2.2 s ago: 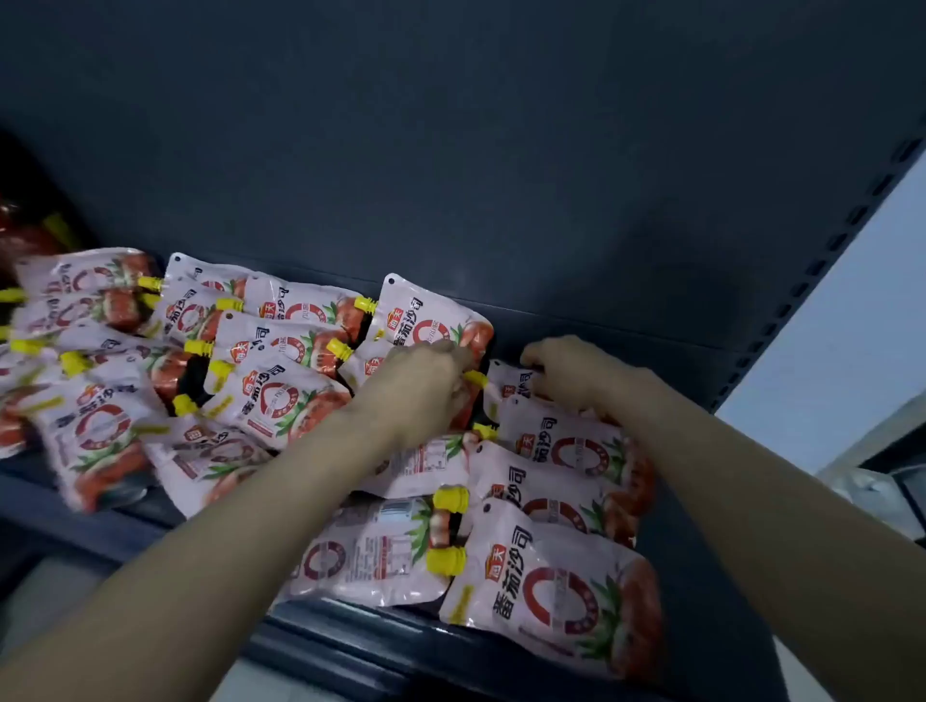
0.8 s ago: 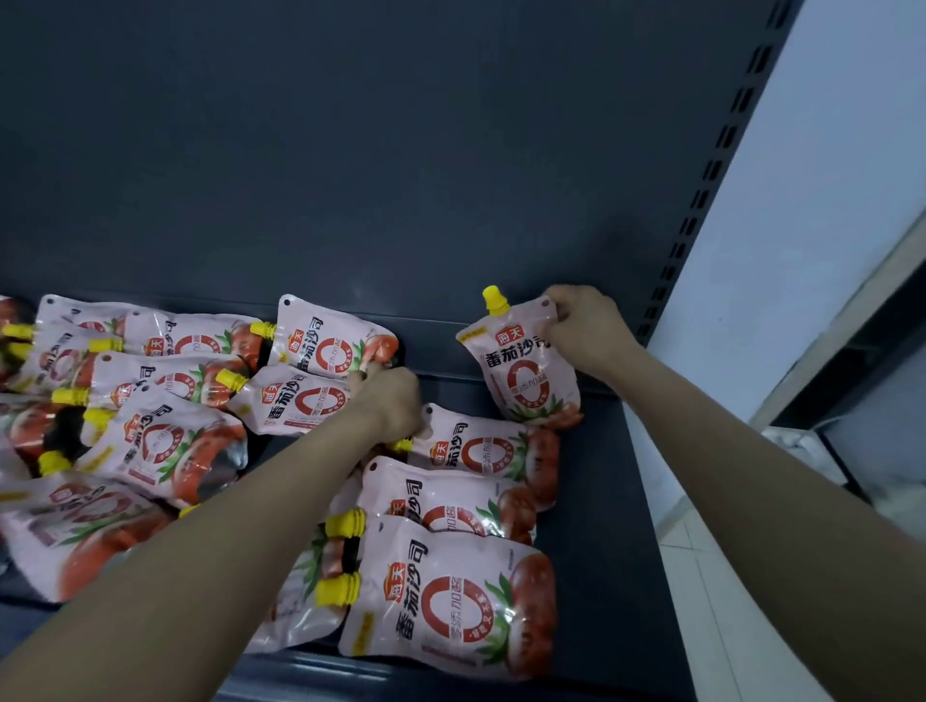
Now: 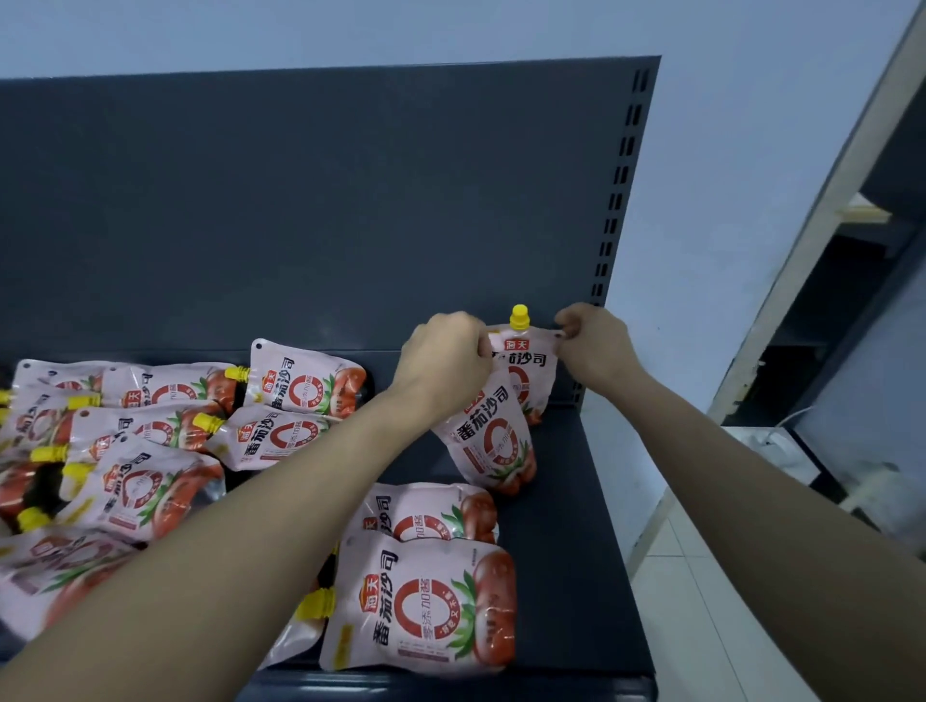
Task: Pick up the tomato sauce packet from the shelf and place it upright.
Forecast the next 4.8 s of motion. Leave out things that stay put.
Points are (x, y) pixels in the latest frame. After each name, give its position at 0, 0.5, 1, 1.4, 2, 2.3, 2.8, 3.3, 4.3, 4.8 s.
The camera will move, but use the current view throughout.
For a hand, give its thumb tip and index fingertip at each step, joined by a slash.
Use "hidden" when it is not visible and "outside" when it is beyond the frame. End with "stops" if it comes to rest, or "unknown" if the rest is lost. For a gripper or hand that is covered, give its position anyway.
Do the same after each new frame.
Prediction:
pink tomato sauce pouch: (527, 372) (539, 371) (518, 361) (502, 353) stops
pink tomato sauce pouch: (489, 430) (510, 424) (493, 409) stops
pink tomato sauce pouch: (422, 515) (422, 515) (422, 515) (422, 515) (438, 510) (495, 512) (541, 489) (558, 488) (553, 473) (494, 485)
pink tomato sauce pouch: (422, 605) (422, 605) (422, 605) (422, 605) (429, 600) (433, 583) (467, 578) (495, 589) (517, 570) (496, 588)
left hand: (471, 349)/(478, 367) (526, 368)/(513, 369) (413, 390)/(404, 379) (327, 532)/(314, 529) (350, 551)/(322, 577) (393, 489)/(387, 510) (478, 485)/(479, 503) (513, 564)/(501, 513) (500, 515)/(503, 515) (380, 496)/(416, 464)
right hand: (569, 338)/(559, 319) (588, 335)/(569, 321) (476, 358)/(464, 355) (362, 477)/(365, 465) (378, 476)/(377, 476) (439, 442)/(427, 443) (581, 443)/(578, 450) (569, 455)/(560, 446) (595, 451)/(560, 437) (531, 389)/(488, 363)

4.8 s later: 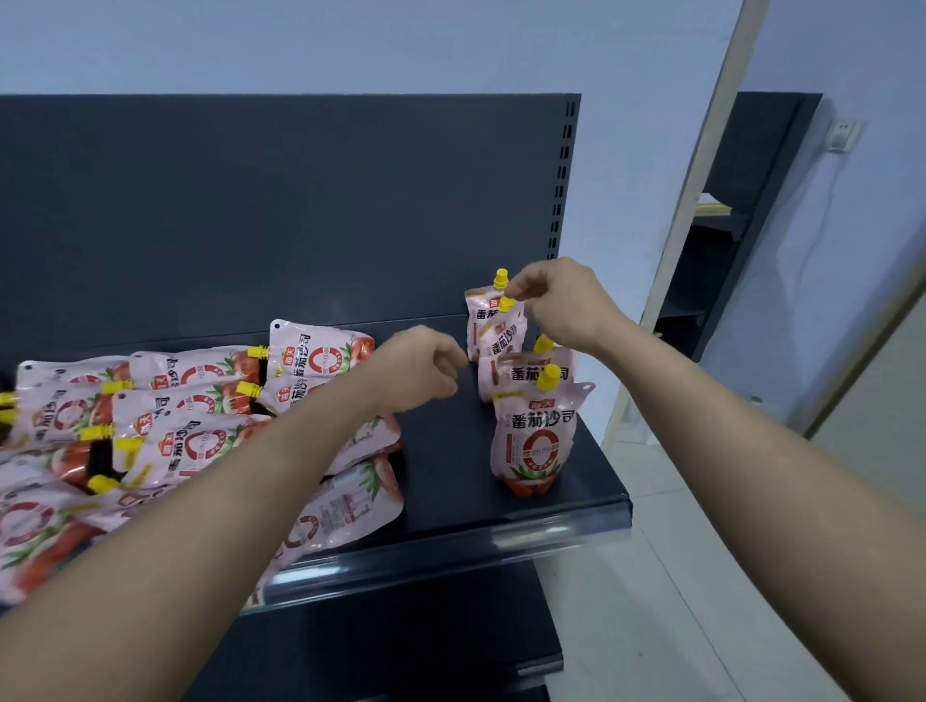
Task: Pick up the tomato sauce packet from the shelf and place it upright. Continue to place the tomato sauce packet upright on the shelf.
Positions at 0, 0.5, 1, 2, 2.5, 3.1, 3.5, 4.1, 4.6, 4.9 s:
pink tomato sauce pouch: (318, 353) (318, 353) (314, 347) (340, 361) (364, 363) (368, 342) (400, 317) (415, 311) (410, 310) (404, 307)
pink tomato sauce pouch: (297, 392) (297, 392) (325, 393) (332, 394) (348, 392) (336, 374) (375, 355) (386, 350) stops
left hand: (450, 385)/(468, 366) (257, 411)/(261, 411) (257, 384)/(235, 384) (279, 390)/(266, 385) (292, 397)/(279, 398) (291, 355)/(291, 348) (349, 316)/(360, 314) (376, 309)/(382, 300) (356, 312)/(360, 305) (302, 354)/(304, 349)
right hand: (543, 300)/(509, 291) (349, 346)/(335, 345) (321, 321)/(280, 310) (310, 320)/(299, 326) (338, 361)/(321, 351) (336, 312)/(328, 314) (419, 291)/(415, 294) (432, 271)/(420, 284) (399, 261)/(389, 276) (336, 330)/(333, 340)

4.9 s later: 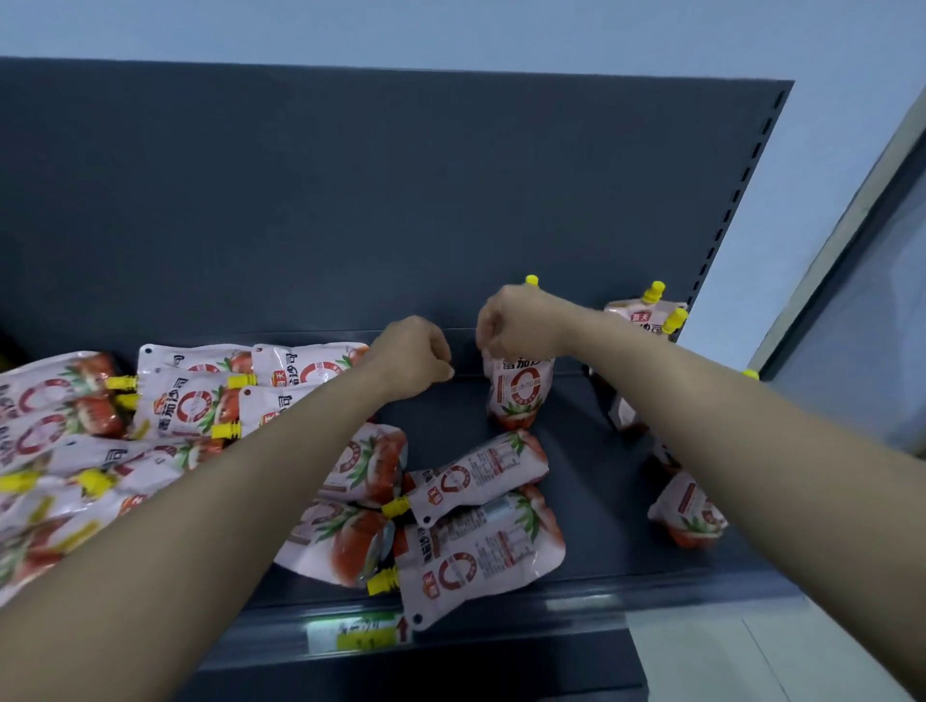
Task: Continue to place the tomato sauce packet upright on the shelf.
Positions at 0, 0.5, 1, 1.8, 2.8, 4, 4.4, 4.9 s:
pink tomato sauce pouch: (477, 473) (477, 476) (488, 486) (494, 507) (528, 463) (606, 424) (627, 413) (672, 387)
pink tomato sauce pouch: (479, 554) (479, 554) (479, 554) (483, 547) (515, 516) (531, 463) (545, 453) (536, 476)
left hand: (452, 369)/(449, 362) (383, 463)/(381, 456) (388, 514)/(387, 509) (433, 611)/(413, 566) (466, 530)/(462, 531) (527, 436)/(527, 434) (557, 436)/(545, 431) (453, 389)/(457, 397)
right hand: (493, 345)/(488, 356) (425, 500)/(428, 474) (439, 563)/(429, 488) (426, 546)/(441, 500) (462, 454)/(452, 445) (567, 362)/(577, 354) (587, 339)/(589, 356) (510, 293)/(480, 312)

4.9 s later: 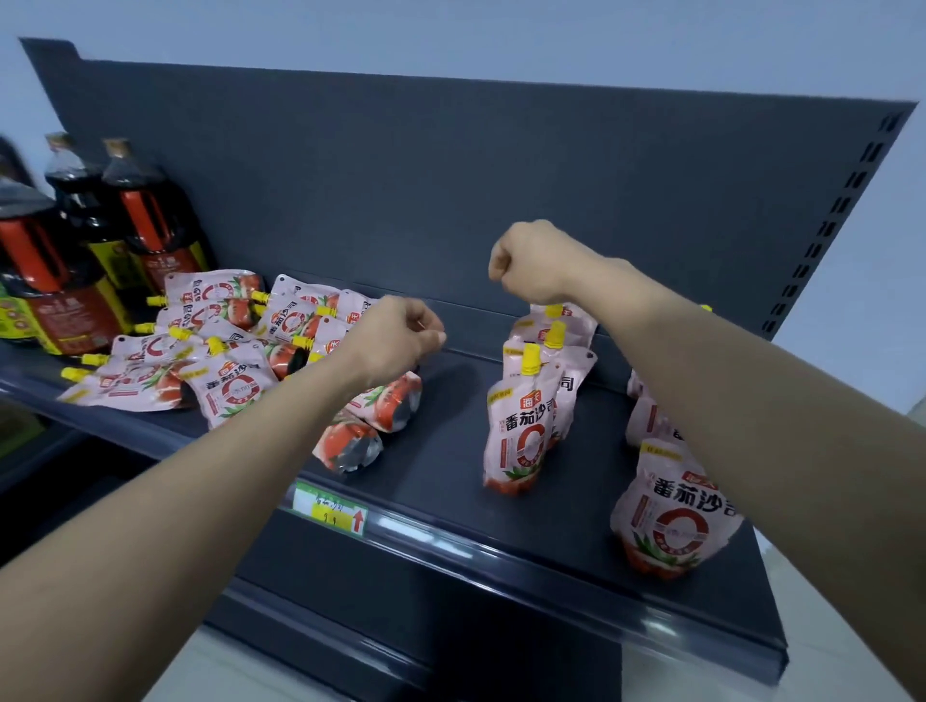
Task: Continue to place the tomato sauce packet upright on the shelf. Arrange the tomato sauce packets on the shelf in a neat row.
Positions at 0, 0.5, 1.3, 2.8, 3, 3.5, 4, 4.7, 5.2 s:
pink tomato sauce pouch: (357, 307) (357, 307) (368, 316) (439, 302) (449, 302) (444, 284) stops
pink tomato sauce pouch: (333, 337) (333, 337) (356, 337) (372, 299) (380, 300) (374, 300) (365, 293) stops
pink tomato sauce pouch: (383, 398) (383, 398) (383, 398) (383, 398) (383, 398) (383, 398) (383, 398) (384, 398) (399, 384)
pink tomato sauce pouch: (344, 441) (344, 441) (344, 441) (344, 441) (344, 441) (344, 441) (344, 441) (309, 412) (313, 407)
left hand: (439, 336)/(439, 342) (302, 334)/(301, 329) (309, 339)/(293, 342) (391, 294)/(383, 298) (404, 298)/(397, 306) (398, 300)/(414, 297) (319, 329)/(329, 329) (316, 395)/(291, 386) (316, 356)/(310, 364)
right hand: (514, 271)/(489, 284) (396, 311)/(395, 312) (351, 310)/(343, 299) (454, 280)/(458, 287) (471, 280)/(474, 285) (478, 269)/(479, 263) (347, 310)/(355, 305) (346, 386)/(352, 361) (374, 333)/(371, 320)

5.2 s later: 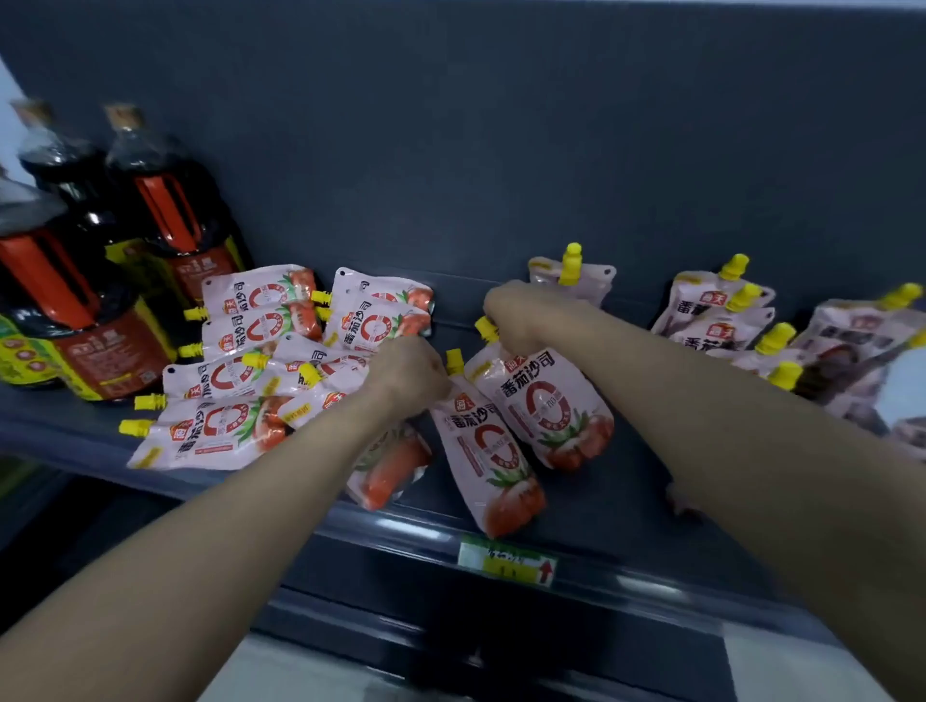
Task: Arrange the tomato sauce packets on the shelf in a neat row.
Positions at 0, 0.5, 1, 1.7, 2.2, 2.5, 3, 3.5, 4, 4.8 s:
pink tomato sauce pouch: (543, 402) (570, 372) (595, 352) (545, 358) stops
pink tomato sauce pouch: (488, 456) (485, 441) (552, 423) (547, 455) stops
pink tomato sauce pouch: (383, 290) (383, 290) (383, 290) (383, 290) (383, 290) (383, 290) (373, 290) (382, 308) (405, 296) (449, 273)
pink tomato sauce pouch: (376, 326) (376, 326) (376, 326) (376, 326) (376, 326) (376, 326) (376, 326) (376, 326) (377, 327) (386, 300)
left hand: (450, 382)/(440, 392) (504, 361)/(490, 373) (556, 366)/(551, 374) (524, 321)/(529, 336) (311, 307)/(312, 312) (263, 317)/(268, 320) (286, 308)/(296, 305) (284, 310)/(299, 307) (336, 323)/(327, 303) (368, 280)/(364, 277)
right hand: (509, 346)/(514, 333) (584, 322)/(599, 316) (619, 327)/(621, 335) (580, 285)/(593, 275) (397, 287)/(409, 276) (357, 284)/(353, 270) (350, 275)/(325, 258) (342, 279)/(337, 286) (369, 240)/(361, 249) (432, 238)/(442, 245)

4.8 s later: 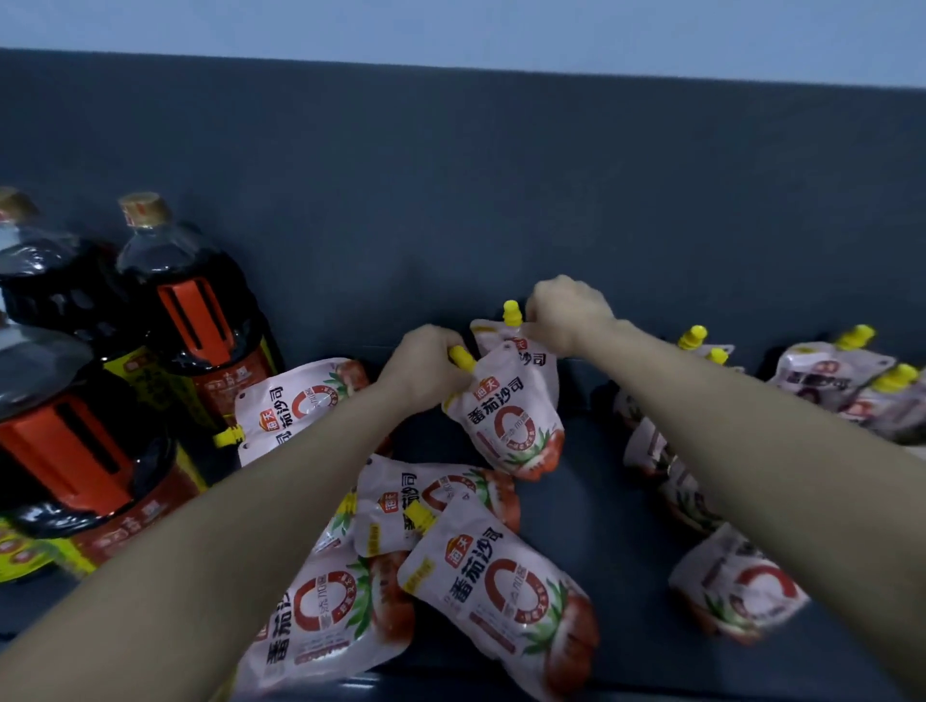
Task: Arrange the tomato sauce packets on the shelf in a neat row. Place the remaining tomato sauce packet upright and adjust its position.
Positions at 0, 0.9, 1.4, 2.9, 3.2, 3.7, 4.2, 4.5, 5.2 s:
pink tomato sauce pouch: (524, 352) (549, 372) (533, 342) stops
pink tomato sauce pouch: (431, 496) (431, 496) (431, 496) (439, 495) (461, 476) (548, 464) (574, 480) (569, 468) (569, 468)
pink tomato sauce pouch: (503, 591) (503, 591) (503, 591) (505, 590) (493, 585) (500, 587) (522, 575) (553, 584) (553, 604)
left hand: (466, 381)/(459, 379) (517, 371)/(501, 370) (424, 409)/(418, 394) (425, 581)/(411, 585) (407, 567)/(400, 586) (440, 506)/(444, 521) (483, 495)/(481, 511) (522, 501)/(514, 519) (438, 447)/(439, 464)
right hand: (527, 324)/(539, 331) (601, 328)/(589, 326) (466, 416)/(466, 416) (382, 488)/(371, 470) (420, 432)/(417, 439) (582, 411)/(572, 412) (605, 440)/(612, 446) (640, 430)/(627, 431) (569, 367)/(537, 352)

